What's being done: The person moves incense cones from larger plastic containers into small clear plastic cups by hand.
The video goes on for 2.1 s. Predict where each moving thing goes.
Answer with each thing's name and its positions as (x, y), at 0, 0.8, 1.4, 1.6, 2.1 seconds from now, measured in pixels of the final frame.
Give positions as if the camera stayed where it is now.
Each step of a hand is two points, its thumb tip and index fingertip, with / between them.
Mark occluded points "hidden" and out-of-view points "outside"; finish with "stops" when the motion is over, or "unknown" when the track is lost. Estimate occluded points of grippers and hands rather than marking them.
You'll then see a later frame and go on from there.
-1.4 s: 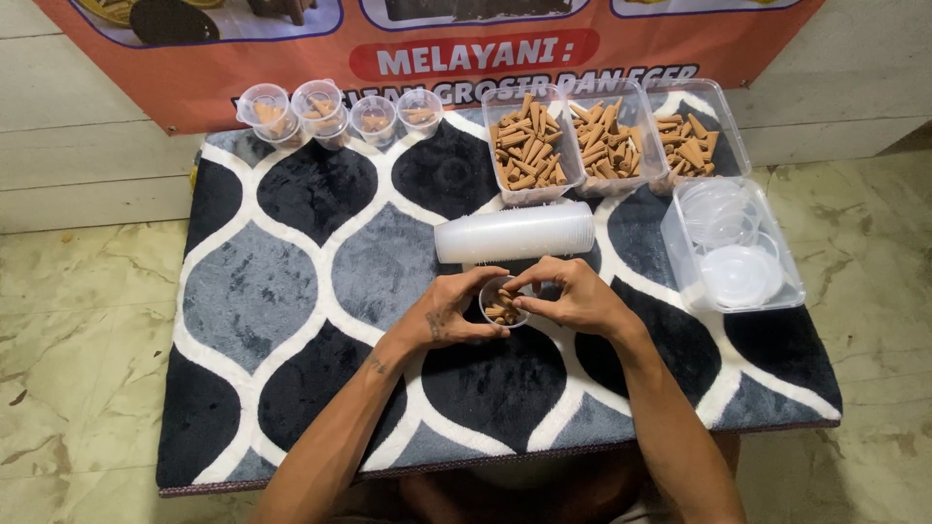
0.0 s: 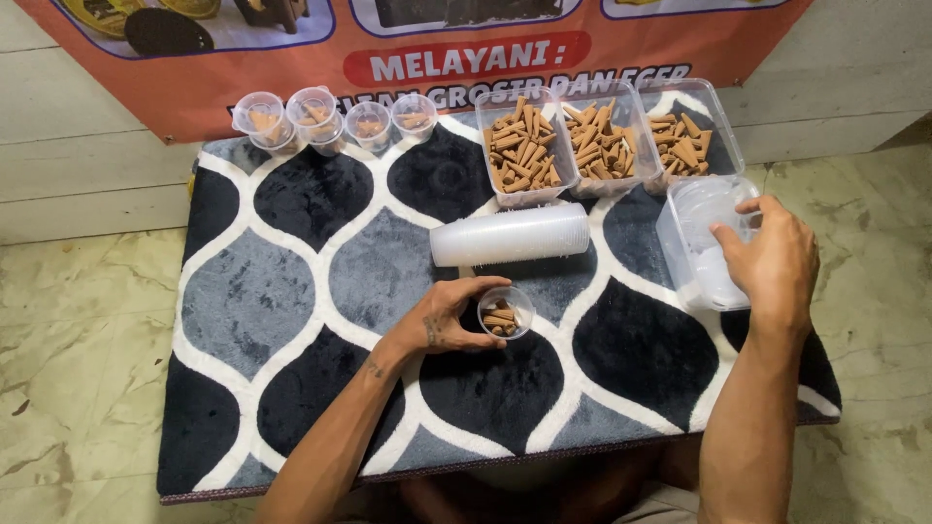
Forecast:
round clear plastic lid: hidden (581, 266) (508, 295) (507, 297) (504, 304)
right hand: (715, 229)/(741, 213) (602, 251)/(598, 236) (522, 280)/(512, 268) (524, 281)/(513, 270) (513, 286)/(508, 276)

